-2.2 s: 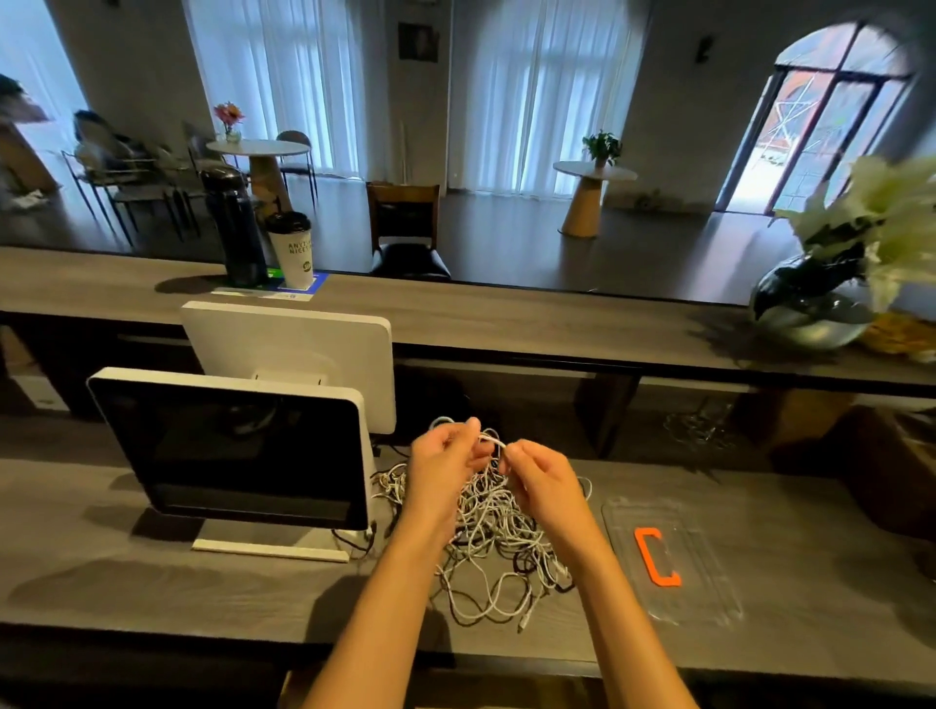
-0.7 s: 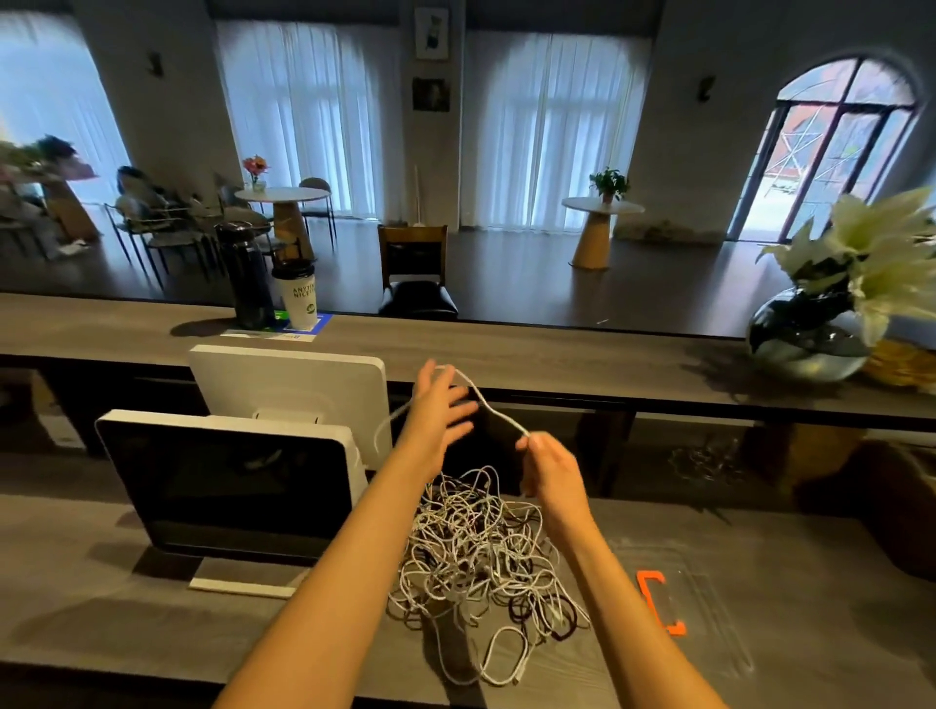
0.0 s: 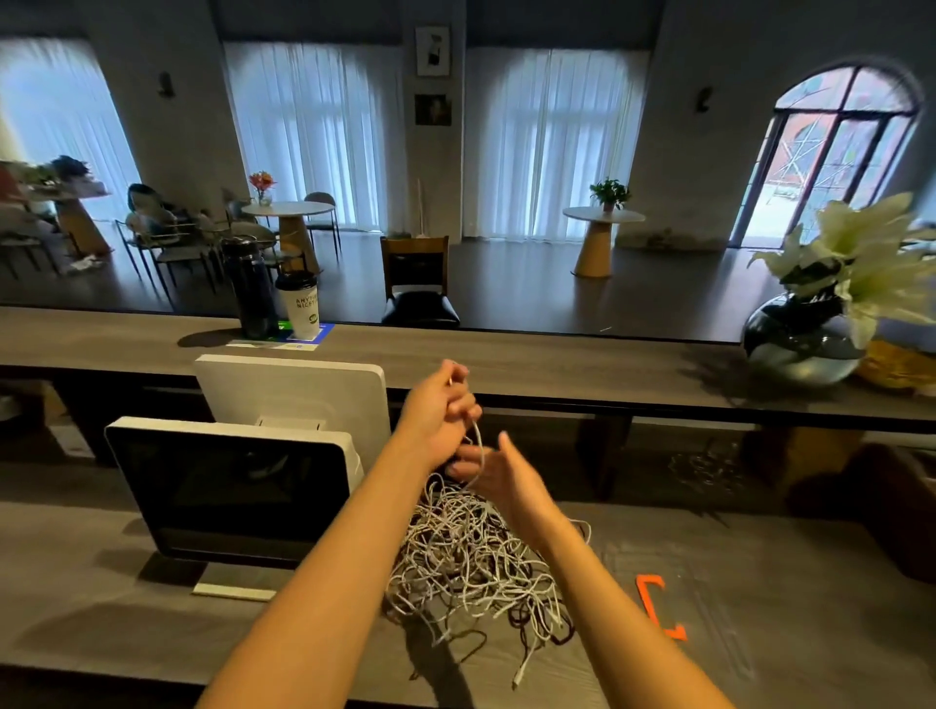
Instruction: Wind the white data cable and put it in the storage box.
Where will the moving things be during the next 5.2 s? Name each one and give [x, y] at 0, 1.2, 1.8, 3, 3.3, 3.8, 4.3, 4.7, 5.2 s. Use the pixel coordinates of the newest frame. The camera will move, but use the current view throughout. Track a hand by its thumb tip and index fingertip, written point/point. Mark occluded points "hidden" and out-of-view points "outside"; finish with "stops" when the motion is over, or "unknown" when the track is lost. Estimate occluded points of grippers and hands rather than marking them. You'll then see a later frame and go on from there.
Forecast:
white data cable: [478, 439] [461, 459] [508, 496] [455, 546] [447, 553] [489, 567] [436, 510] [479, 562] [486, 538]
left hand: [451, 363]/[464, 377] [423, 374]/[437, 381] [480, 494]/[504, 538] [409, 467]/[428, 485] [362, 472]/[393, 478] [501, 521]/[493, 601] [388, 479]/[429, 480] [472, 514]/[479, 567] [479, 524]/[476, 583]
right hand: [495, 437]/[450, 459] [479, 465]/[456, 502] [557, 439]/[535, 440] [463, 575]/[454, 554] [495, 564]/[489, 580] [493, 528]/[500, 540] [516, 544]/[510, 557] [498, 549]/[488, 542] [509, 548]/[509, 555]

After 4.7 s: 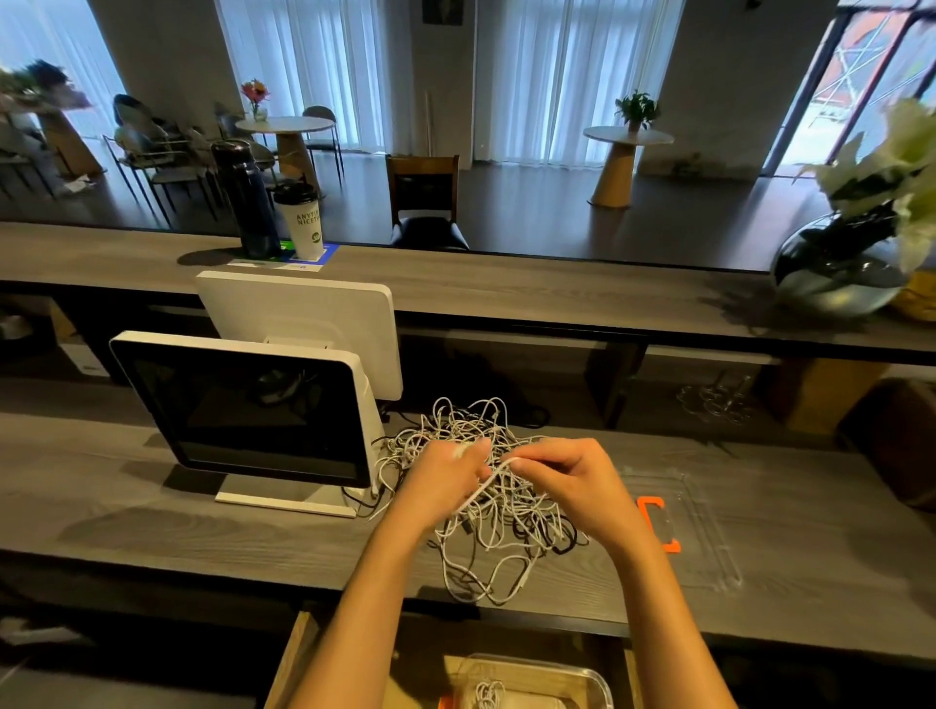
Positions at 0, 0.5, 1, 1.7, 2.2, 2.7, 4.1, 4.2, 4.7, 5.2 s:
white data cable: [490, 475] [497, 453] [434, 453] [503, 456] [416, 429] [500, 452] [502, 471] [492, 461] [412, 443] [486, 480]
left hand: [483, 431]/[489, 481] [490, 440]/[487, 495] [380, 387]/[409, 397] [525, 459]/[504, 502] [372, 381]/[410, 387] [499, 417]/[504, 491] [535, 457]/[520, 510] [519, 449]/[510, 495] [372, 394]/[412, 399] [479, 413]/[514, 487]
right hand: [510, 463]/[500, 457] [520, 464]/[520, 470] [518, 480]/[513, 491] [513, 444]/[515, 451] [529, 454]/[524, 458] [519, 437]/[511, 436] [515, 451]/[512, 460] [512, 457]/[511, 474] [508, 494]/[498, 506] [509, 455]/[502, 459]

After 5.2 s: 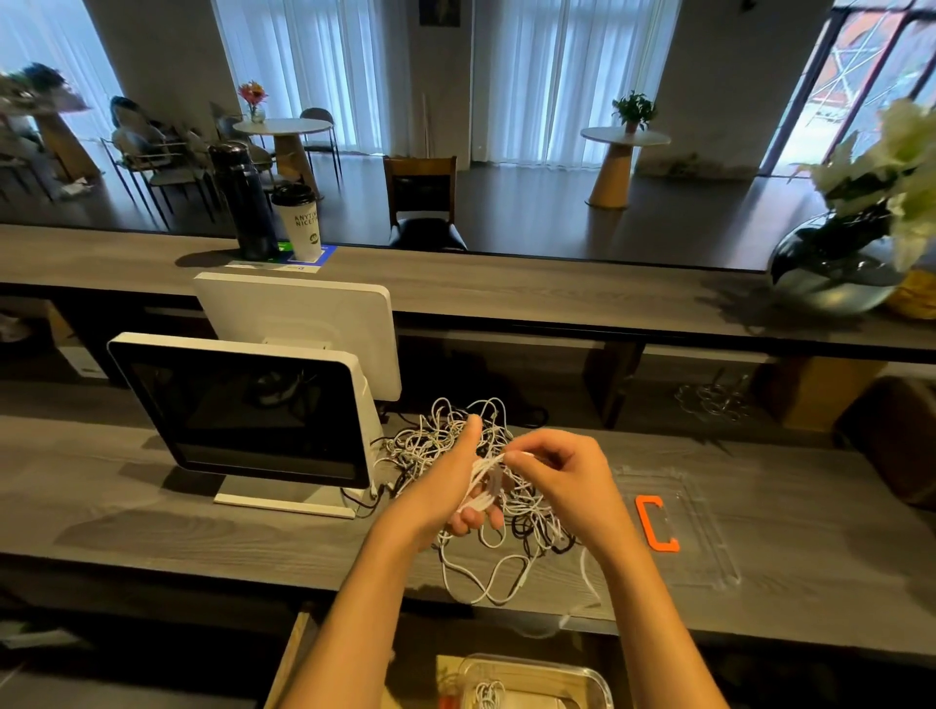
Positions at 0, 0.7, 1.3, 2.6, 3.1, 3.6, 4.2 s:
white data cable: [484, 479] [479, 484] [452, 463] [431, 439] [462, 463] [461, 474] [480, 453]
left hand: [477, 412]/[512, 486] [500, 411]/[533, 461] [477, 448]/[477, 464] [407, 392]/[436, 400] [456, 394]/[481, 446] [458, 395]/[516, 462] [466, 436]/[462, 465]
right hand: [506, 454]/[500, 458] [494, 441]/[485, 440] [527, 447]/[517, 440] [494, 466]/[488, 467] [468, 475]/[458, 469] [468, 451]/[451, 444] [522, 442]/[504, 427]

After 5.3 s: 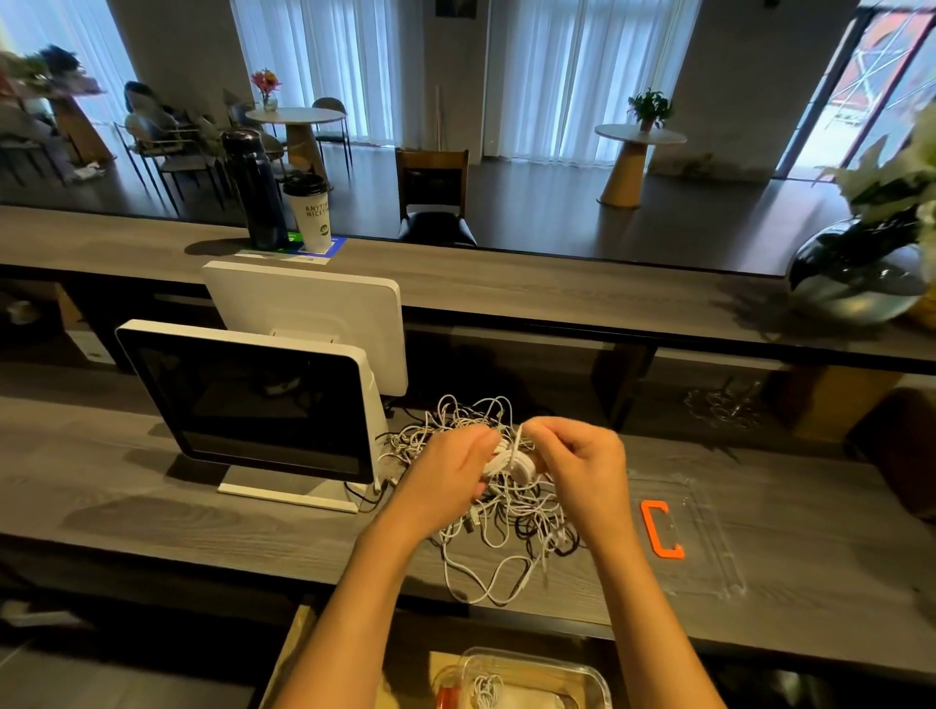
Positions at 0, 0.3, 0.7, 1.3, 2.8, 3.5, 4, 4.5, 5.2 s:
white data cable: [509, 459] [514, 433] [485, 441] [516, 477] [502, 444] [506, 457] [489, 456] [498, 452] [506, 464]
left hand: [496, 429]/[490, 467] [494, 410]/[506, 448] [465, 420]/[461, 454] [512, 447]/[517, 490] [480, 428]/[502, 459] [506, 453]/[515, 457] [484, 444]/[490, 443] [496, 453]/[498, 435] [508, 466]/[514, 442]
right hand: [524, 424]/[514, 444] [505, 431]/[505, 470] [485, 492]/[474, 507] [519, 456]/[512, 469] [507, 452]/[509, 490] [516, 446]/[515, 499] [506, 467]/[498, 456] [508, 459]/[506, 455] [516, 453]/[527, 456]

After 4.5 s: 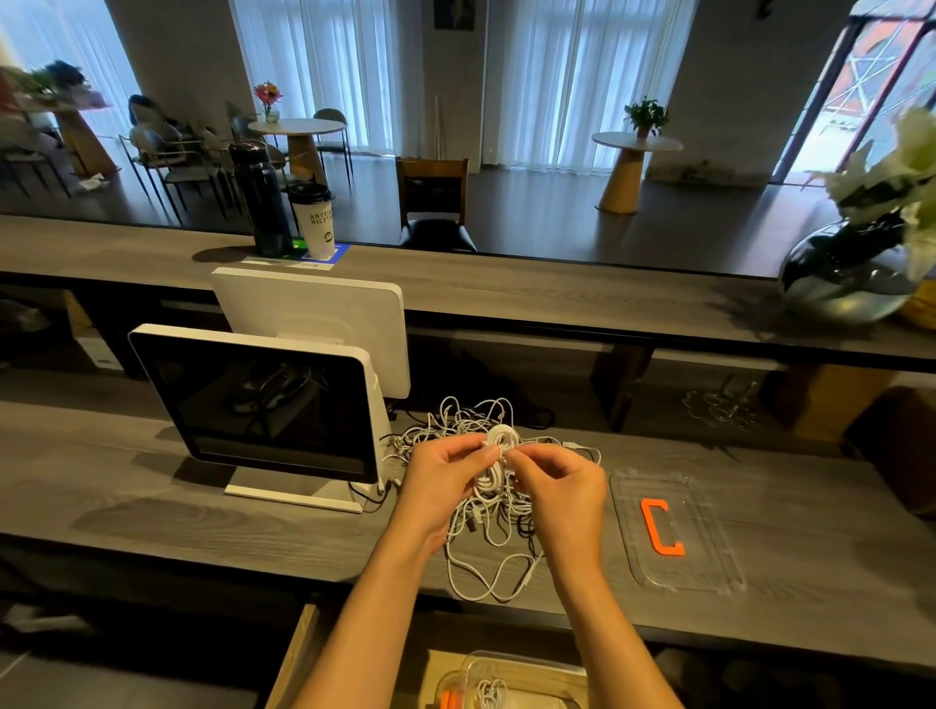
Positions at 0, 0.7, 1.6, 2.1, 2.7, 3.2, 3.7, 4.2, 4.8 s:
white data cable: [499, 447] [506, 458] [501, 481] [515, 609] outside stops
white data cable: hidden hidden [486, 577] [486, 577] [486, 577] [486, 577] [486, 569] [478, 487] [488, 482]
left hand: [497, 447]/[499, 430] [509, 459]/[514, 436] [503, 471]/[508, 457] [514, 580]/[527, 591] [523, 669]/[529, 692] [490, 626]/[512, 635] [463, 576]/[485, 600] [445, 467]/[473, 474] [458, 404]/[475, 410]
right hand: [509, 453]/[507, 449] [517, 446]/[527, 449] [513, 461]/[501, 466] [528, 585]/[512, 588] [550, 687]/[525, 691] [558, 637]/[543, 634] [520, 562]/[506, 555] [537, 484]/[516, 481] [557, 440]/[539, 456]

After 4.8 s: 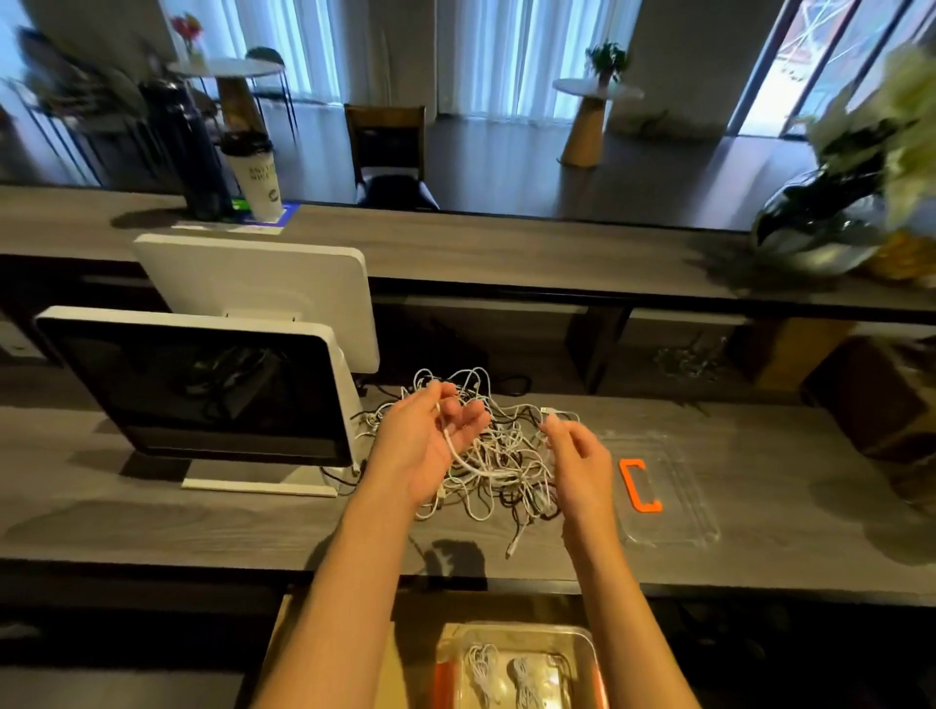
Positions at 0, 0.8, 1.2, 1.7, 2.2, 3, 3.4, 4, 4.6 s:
white data cable: [475, 465] [512, 291] [517, 281] [481, 261] [464, 353] [463, 358] [485, 266] [524, 353] [499, 343]
left hand: [439, 384]/[458, 390] [438, 302]/[461, 341] [548, 355]/[549, 348] [469, 298]/[494, 324] [410, 268]/[441, 273] [395, 268]/[417, 275] [475, 342]/[520, 369] [460, 390]/[478, 406] [452, 334]/[468, 337]
right hand: [547, 415]/[528, 432] [576, 319]/[552, 330] [592, 194]/[563, 210] [586, 284]/[519, 302] [494, 399]/[482, 426] [501, 407]/[490, 443] [549, 300]/[532, 317] [576, 304]/[550, 308] [535, 368]/[513, 367]

